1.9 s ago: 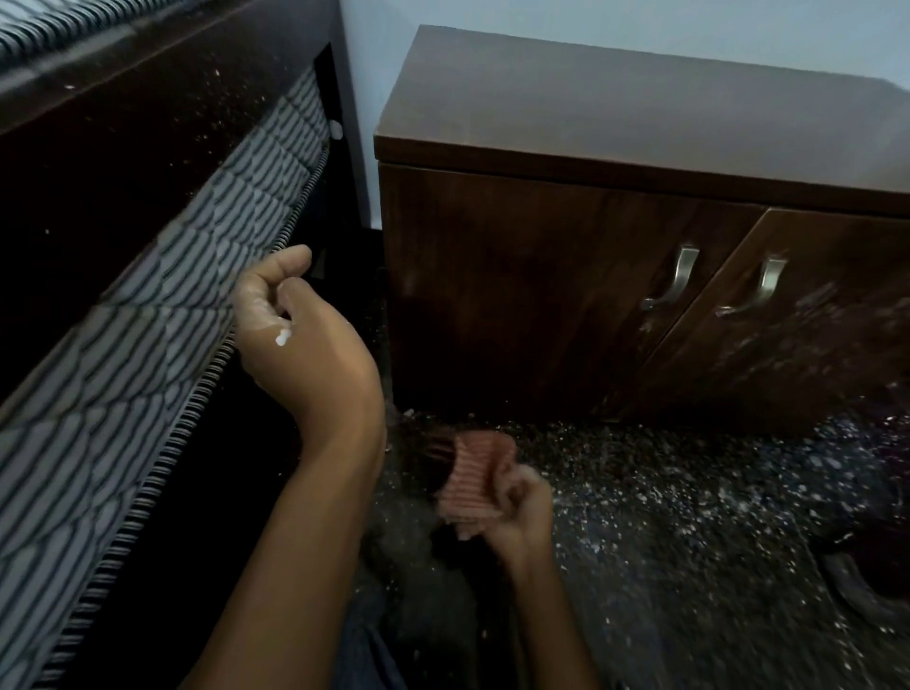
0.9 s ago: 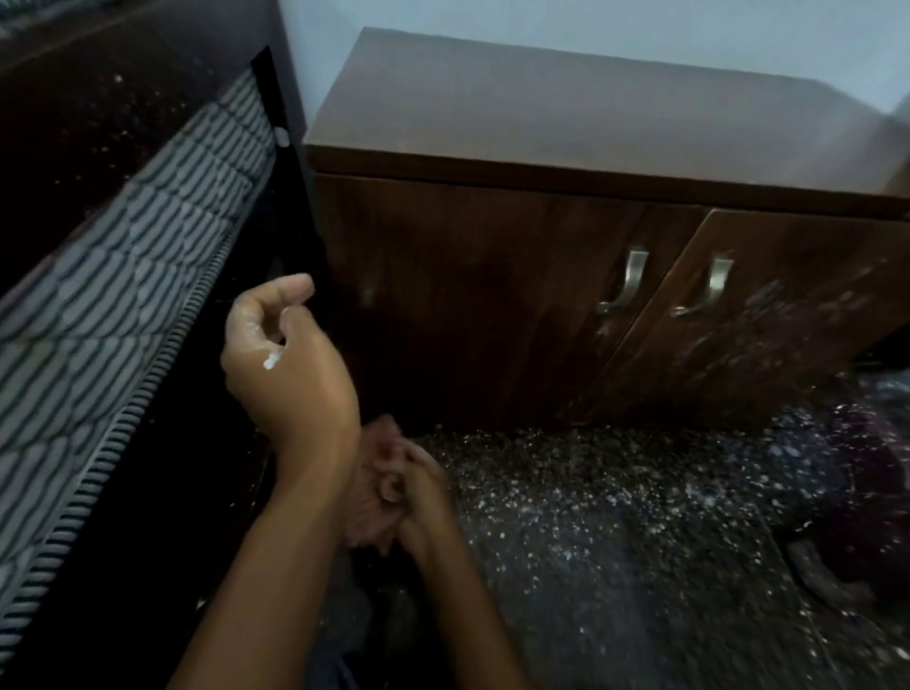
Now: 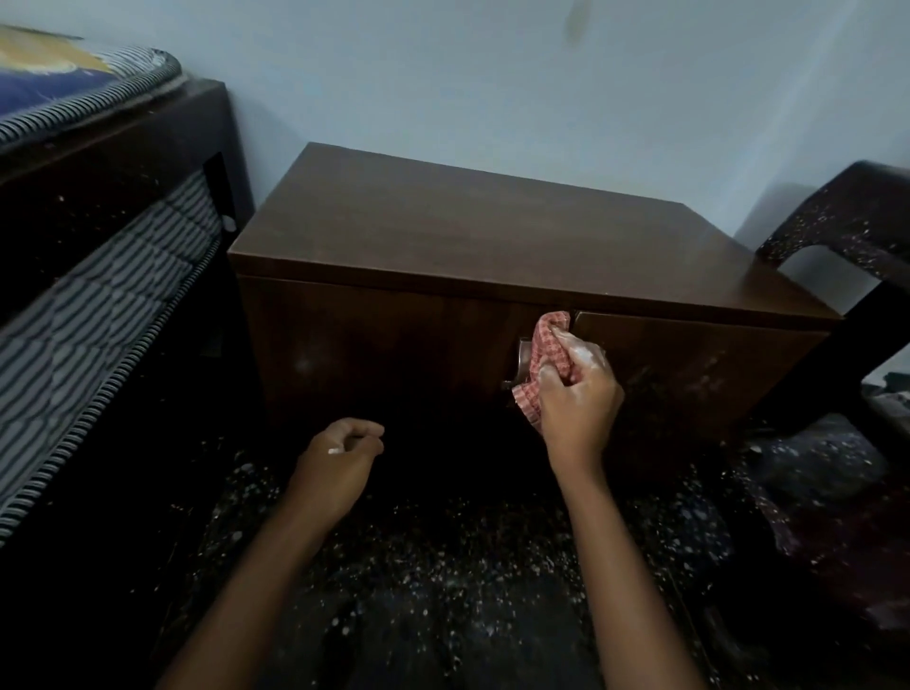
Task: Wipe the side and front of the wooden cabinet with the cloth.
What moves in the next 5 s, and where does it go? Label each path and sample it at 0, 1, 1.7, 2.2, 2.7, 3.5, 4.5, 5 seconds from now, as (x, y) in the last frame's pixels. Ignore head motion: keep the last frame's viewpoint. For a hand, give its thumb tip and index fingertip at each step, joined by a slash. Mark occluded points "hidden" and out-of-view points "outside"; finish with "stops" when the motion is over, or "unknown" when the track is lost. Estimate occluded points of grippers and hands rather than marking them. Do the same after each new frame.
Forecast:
red checkered cloth: (543, 363) (530, 409) (524, 424) (502, 446) (509, 461) (486, 474) (446, 523) (465, 499)
left hand: (378, 433)/(389, 428) (382, 422)/(398, 419) (382, 421)/(398, 418) (386, 420)/(402, 419) (391, 425)/(408, 421) (400, 423)/(418, 419) (357, 411)/(382, 406) (388, 419)/(409, 408)
right hand: (552, 365)/(555, 329) (541, 396)/(544, 364) (531, 426)/(531, 395) (502, 451)/(501, 424) (510, 474)/(508, 448) (491, 475)/(495, 467) (483, 489)/(470, 482) unknown

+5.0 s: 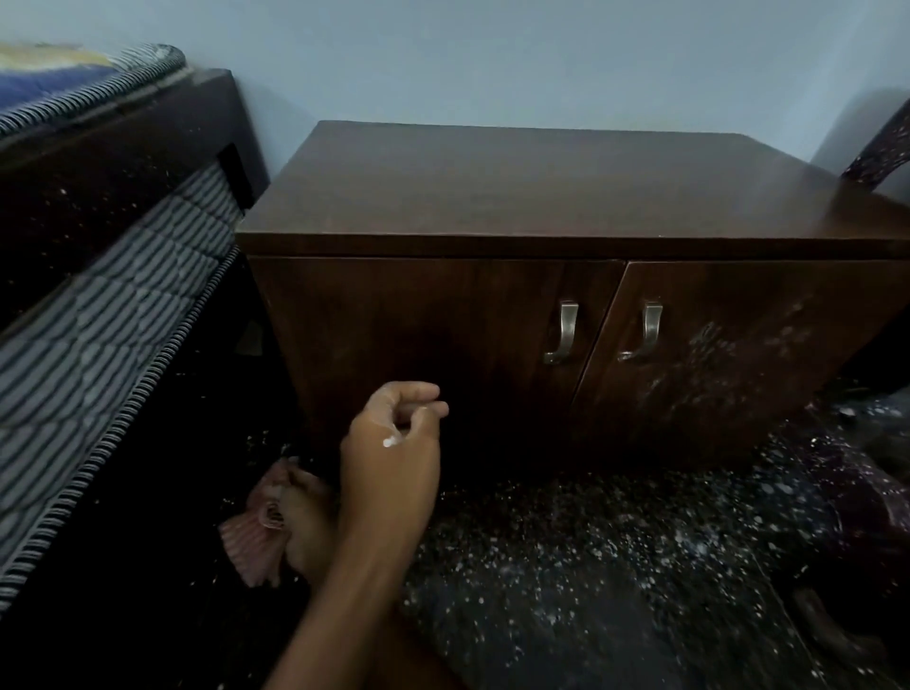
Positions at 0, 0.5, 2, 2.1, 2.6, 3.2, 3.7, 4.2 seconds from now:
red checkered cloth: (512, 482) (538, 443) (546, 381) (546, 381) (711, 402) outside (846, 284) (841, 307)
left hand: (419, 398)/(440, 385) (383, 381)/(409, 361) (430, 386)/(456, 372) (433, 385)/(459, 371) (587, 303)/(602, 282) (657, 248)/(658, 223) (638, 263)/(655, 224) (632, 267)/(654, 224)

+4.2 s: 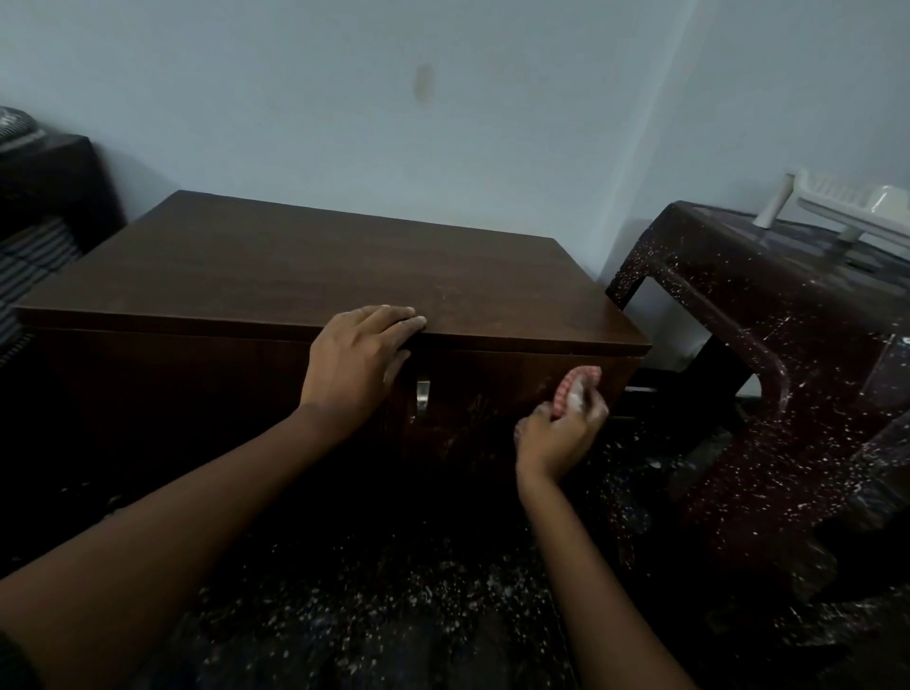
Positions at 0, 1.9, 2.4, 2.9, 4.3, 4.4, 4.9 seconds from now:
red checkered cloth: (572, 388) (585, 399) (539, 448) (502, 487) (506, 533) (502, 533) (498, 512)
right hand: (551, 407)/(585, 377) (578, 409)/(614, 374) unknown

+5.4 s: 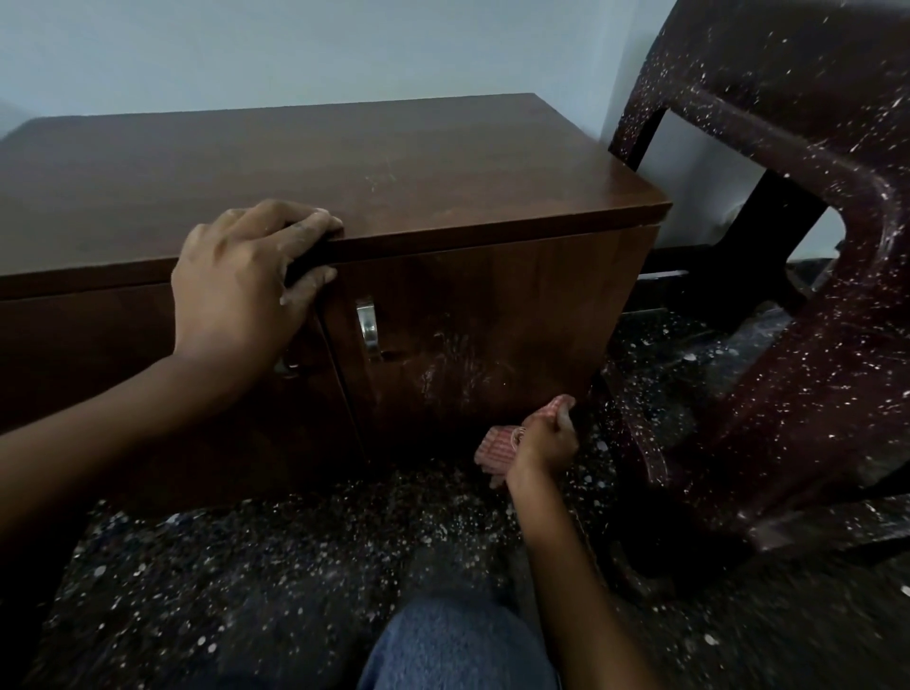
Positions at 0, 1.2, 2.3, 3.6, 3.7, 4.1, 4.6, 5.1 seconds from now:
red checkered cloth: (506, 444) (413, 500) (341, 436) (415, 481) (456, 468) (456, 467) (489, 445) (363, 479)
right hand: (554, 412)/(558, 401) (412, 468)/(417, 458) (356, 408)/(370, 379) (426, 457)/(439, 434) (466, 448)/(480, 424) (463, 445)/(474, 419) (500, 429)/(516, 401) (368, 454)/(377, 422)

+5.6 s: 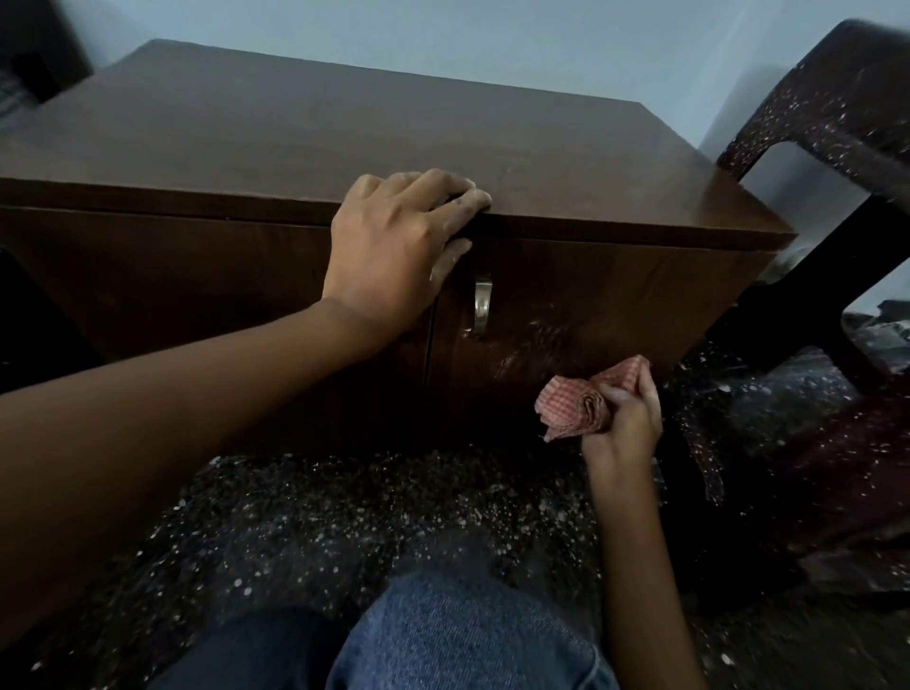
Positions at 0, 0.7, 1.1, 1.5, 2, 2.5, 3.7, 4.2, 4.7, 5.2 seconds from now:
red checkered cloth: (580, 401) (544, 376) (542, 423) (531, 341) (468, 366) (571, 412) (404, 484) (584, 418) (425, 484) (456, 396)
right hand: (593, 392)/(634, 361) (538, 421)/(512, 372) (533, 422)/(580, 383) (511, 378)/(556, 301) (449, 414)/(436, 355) (574, 454)/(549, 429) (420, 465)/(422, 432) (582, 433)/(609, 387) (428, 458)/(415, 442) (467, 414)/(457, 367)

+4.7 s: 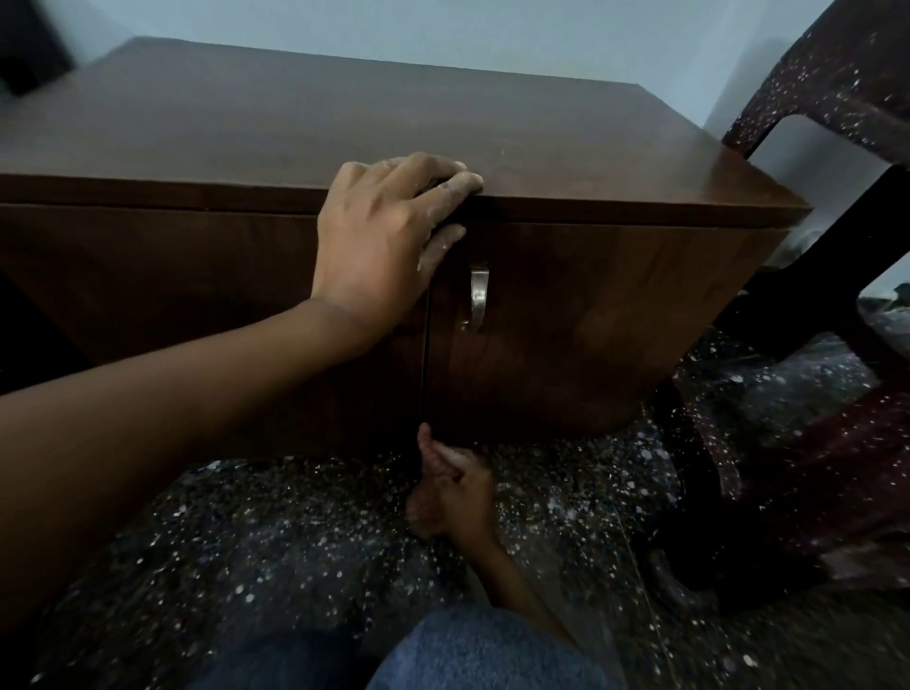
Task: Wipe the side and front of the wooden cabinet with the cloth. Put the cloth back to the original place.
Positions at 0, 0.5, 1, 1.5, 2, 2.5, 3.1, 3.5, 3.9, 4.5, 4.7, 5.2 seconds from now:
red checkered cloth: (428, 484) (457, 391) (447, 498) (714, 248) (302, 258) (263, 279) (477, 345) (463, 386) (431, 409) (384, 326) (390, 163) hidden
left hand: (457, 217)/(469, 170) (457, 210)/(479, 153) (389, 454)/(402, 418) (358, 487)/(368, 461) (367, 503)/(370, 478) (430, 519)/(437, 499) (394, 529)/(400, 501) (394, 490)/(394, 471) (376, 421)/(381, 424) (356, 345)/(350, 304) (331, 167)/(303, 134) unknown
right hand: (430, 456)/(417, 441) (468, 409)/(456, 361) (440, 458)/(432, 448) (750, 205)/(770, 150) (261, 153)/(261, 180) (316, 275)/(273, 187) (481, 327)/(484, 324) (468, 368)/(472, 373) (438, 380)/(439, 352) (440, 286)/(434, 226) (483, 139)/outside unknown

